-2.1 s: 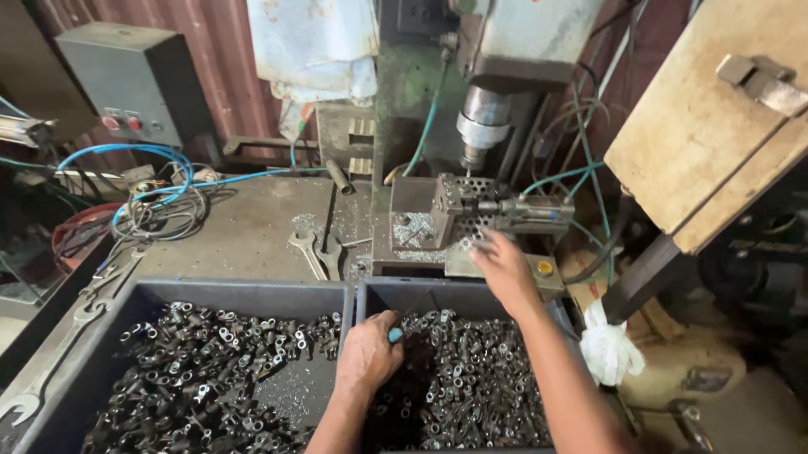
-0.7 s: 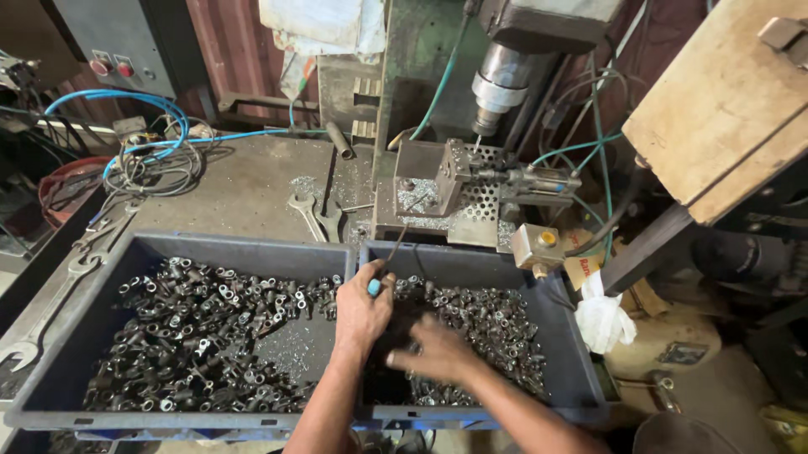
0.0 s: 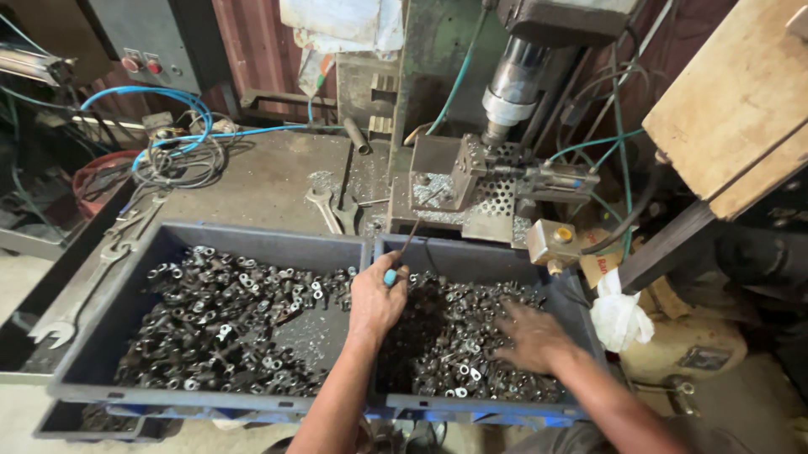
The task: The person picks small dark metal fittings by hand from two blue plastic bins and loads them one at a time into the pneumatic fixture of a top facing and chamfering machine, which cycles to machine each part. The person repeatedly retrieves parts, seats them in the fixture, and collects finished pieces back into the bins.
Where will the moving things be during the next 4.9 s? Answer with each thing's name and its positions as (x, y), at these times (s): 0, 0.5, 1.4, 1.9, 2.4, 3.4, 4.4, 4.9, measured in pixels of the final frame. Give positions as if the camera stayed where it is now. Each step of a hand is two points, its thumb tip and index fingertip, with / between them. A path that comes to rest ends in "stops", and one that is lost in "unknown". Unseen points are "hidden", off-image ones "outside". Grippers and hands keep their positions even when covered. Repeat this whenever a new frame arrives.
thin metal pick with blue handle: (398, 261) (359, 255) (326, 273) (318, 271) (394, 285) (473, 178) (414, 279) (417, 281)
small dark metal fitting: hidden hidden hidden hidden (458, 300) (534, 342) (523, 305) (495, 177)
left hand: (404, 269)/(397, 254) (374, 250)/(371, 239) (312, 312)/(318, 300) (313, 297)/(324, 284) (441, 316)/(421, 310) (479, 185)/(460, 191) (409, 287)/(410, 274) (414, 291)/(414, 277)
right hand: (498, 353)/(501, 316) (502, 352)/(515, 325) (496, 364)/(510, 340) (497, 356)/(509, 335) (498, 357)/(514, 326) (504, 344)/(513, 328) (513, 304)/(506, 298) (498, 179)/(501, 179)

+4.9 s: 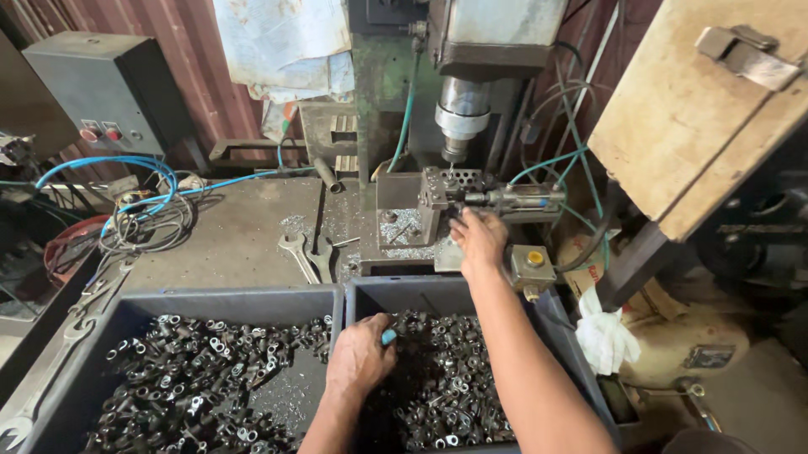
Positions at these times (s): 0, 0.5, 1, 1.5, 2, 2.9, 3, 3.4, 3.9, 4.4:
thin metal pick with blue handle: (391, 330) (391, 331) (392, 329) (392, 329) (390, 327) (297, 332) (295, 338) (304, 330) (299, 328) (294, 325)
left hand: (389, 341)/(389, 326) (390, 339)/(390, 326) (388, 338)/(385, 329) (388, 337)/(387, 324) (386, 338)/(385, 321) (303, 379)/(294, 373) (294, 364)/(292, 376) (304, 361)/(307, 358) (308, 353)/(303, 362) (307, 341)/(306, 350)
right hand: (466, 211)/(468, 211) (455, 213)/(457, 202) (524, 269)/(530, 249) (516, 254)/(534, 221) (489, 404)/(495, 387) (485, 405)/(491, 386) (485, 404)/(491, 384) (495, 401)/(524, 357) (487, 405)/(504, 368) (489, 403)/(500, 371)

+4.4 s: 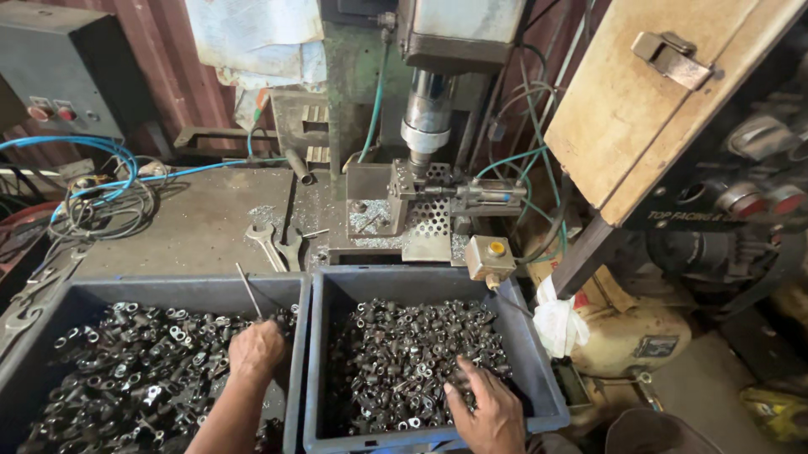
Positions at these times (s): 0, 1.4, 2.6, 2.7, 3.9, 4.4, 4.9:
thin metal pick with blue handle: (260, 315) (411, 301) (360, 285) (345, 312) (352, 306) stops
small dark metal fitting: (424, 190) (424, 190) (413, 252) (398, 283) hidden hidden hidden
small dark metal fitting: hidden (467, 384) (465, 375) (464, 375) (421, 195) stops
left hand: (273, 331)/(272, 341) (401, 328)/(398, 266) (360, 292)/(359, 280) (347, 318)/(345, 305) (349, 318)/(349, 300) stops
right hand: (449, 386)/(461, 356) (444, 389)/(451, 366) (445, 382)/(446, 375) (450, 382)/(451, 375) (428, 197)/(429, 194) (484, 258)/(496, 240) (478, 257)/(493, 248)

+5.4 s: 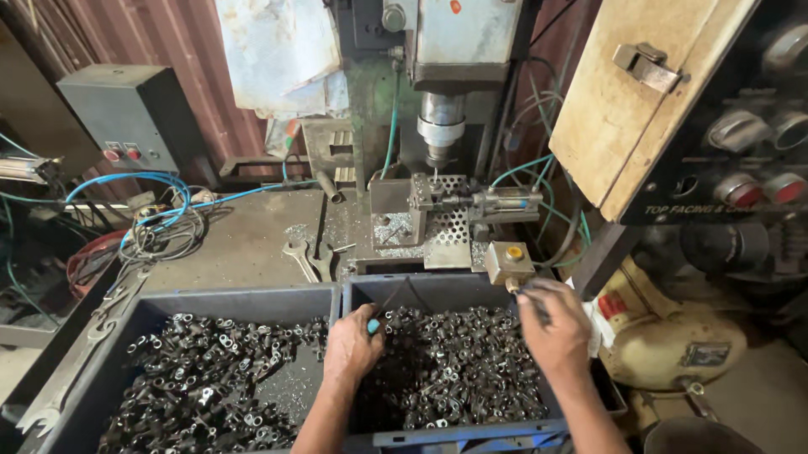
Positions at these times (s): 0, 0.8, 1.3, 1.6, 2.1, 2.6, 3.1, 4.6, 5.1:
thin metal pick with blue handle: (381, 311) (280, 314) (236, 365) (235, 365) (239, 364) (255, 377) (254, 383) (515, 359) (411, 226)
left hand: (379, 325)/(374, 309) (282, 336)/(285, 320) (246, 380)/(244, 392) (247, 380)/(243, 390) (253, 380)/(250, 388) (260, 390)/(259, 394) (253, 409)/(249, 412) (516, 375)/(524, 350) (405, 234)/(410, 225)
right hand: (524, 298)/(531, 289) (515, 365)/(553, 332) (517, 365)/(544, 335) (519, 365)/(544, 334) (505, 372)/(522, 338) (515, 365)/(540, 332) (510, 368)/(521, 342) (518, 366)/(519, 346) (512, 366)/(511, 351)

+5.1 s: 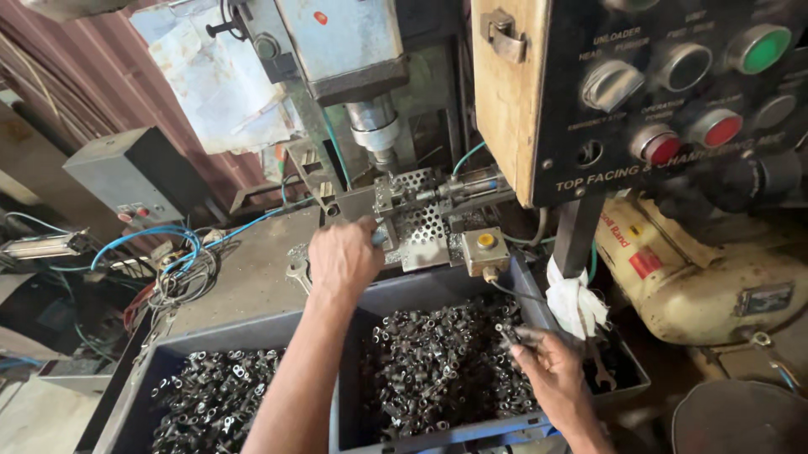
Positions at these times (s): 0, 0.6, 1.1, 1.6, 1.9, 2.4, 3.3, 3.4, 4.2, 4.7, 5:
thin metal pick with blue handle: (375, 232) (347, 248) (374, 326) (375, 325) (373, 327) (373, 325) (377, 324) (375, 324) (272, 327) (287, 340) (288, 352)
small dark metal fitting: (510, 337) (513, 341) (476, 316) (420, 214) (420, 202) (403, 200) stops
left hand: (369, 242)/(375, 231) (364, 256)/(361, 253) (372, 333)/(371, 326) (373, 332)/(372, 326) (373, 333)/(371, 324) (373, 332)/(370, 323) (376, 331)/(374, 325) (375, 328)/(373, 324) (290, 338)/(282, 318) (294, 359)/(299, 359) (300, 368)/(301, 365)
right hand: (516, 351)/(515, 336) (514, 350)/(512, 339) (509, 320)/(502, 308) (442, 208)/(447, 206) (441, 197)/(445, 196) (458, 237)/(464, 220) (554, 280)/(577, 247) (564, 295)/(577, 270) (486, 373)/(496, 353) stops

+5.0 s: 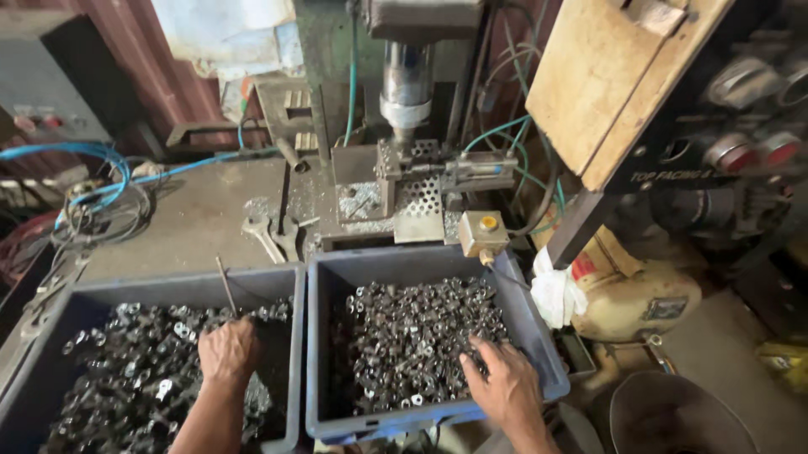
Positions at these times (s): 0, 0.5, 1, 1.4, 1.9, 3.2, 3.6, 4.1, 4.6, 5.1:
thin metal pick with blue handle: (235, 314) (250, 311) (246, 304) (433, 335) (407, 291) (347, 287) stops
small dark metal fitting: hidden hidden (297, 314) (474, 349) (478, 336) (465, 315) (420, 198) (414, 172) stops
left hand: (248, 332)/(248, 329) (254, 328)/(254, 326) (297, 315)/(294, 312) (453, 344)/(454, 344) (421, 319)/(404, 269) (347, 302)/(344, 283) stops
right hand: (465, 358)/(472, 338) (466, 357)/(474, 340) (463, 360)/(480, 320) (470, 361)/(475, 330) (471, 340)/(473, 322) (474, 323)/(467, 312) (428, 197)/(429, 197) (419, 174)/(421, 172) (477, 235)/(489, 215) (476, 229)/(496, 210)

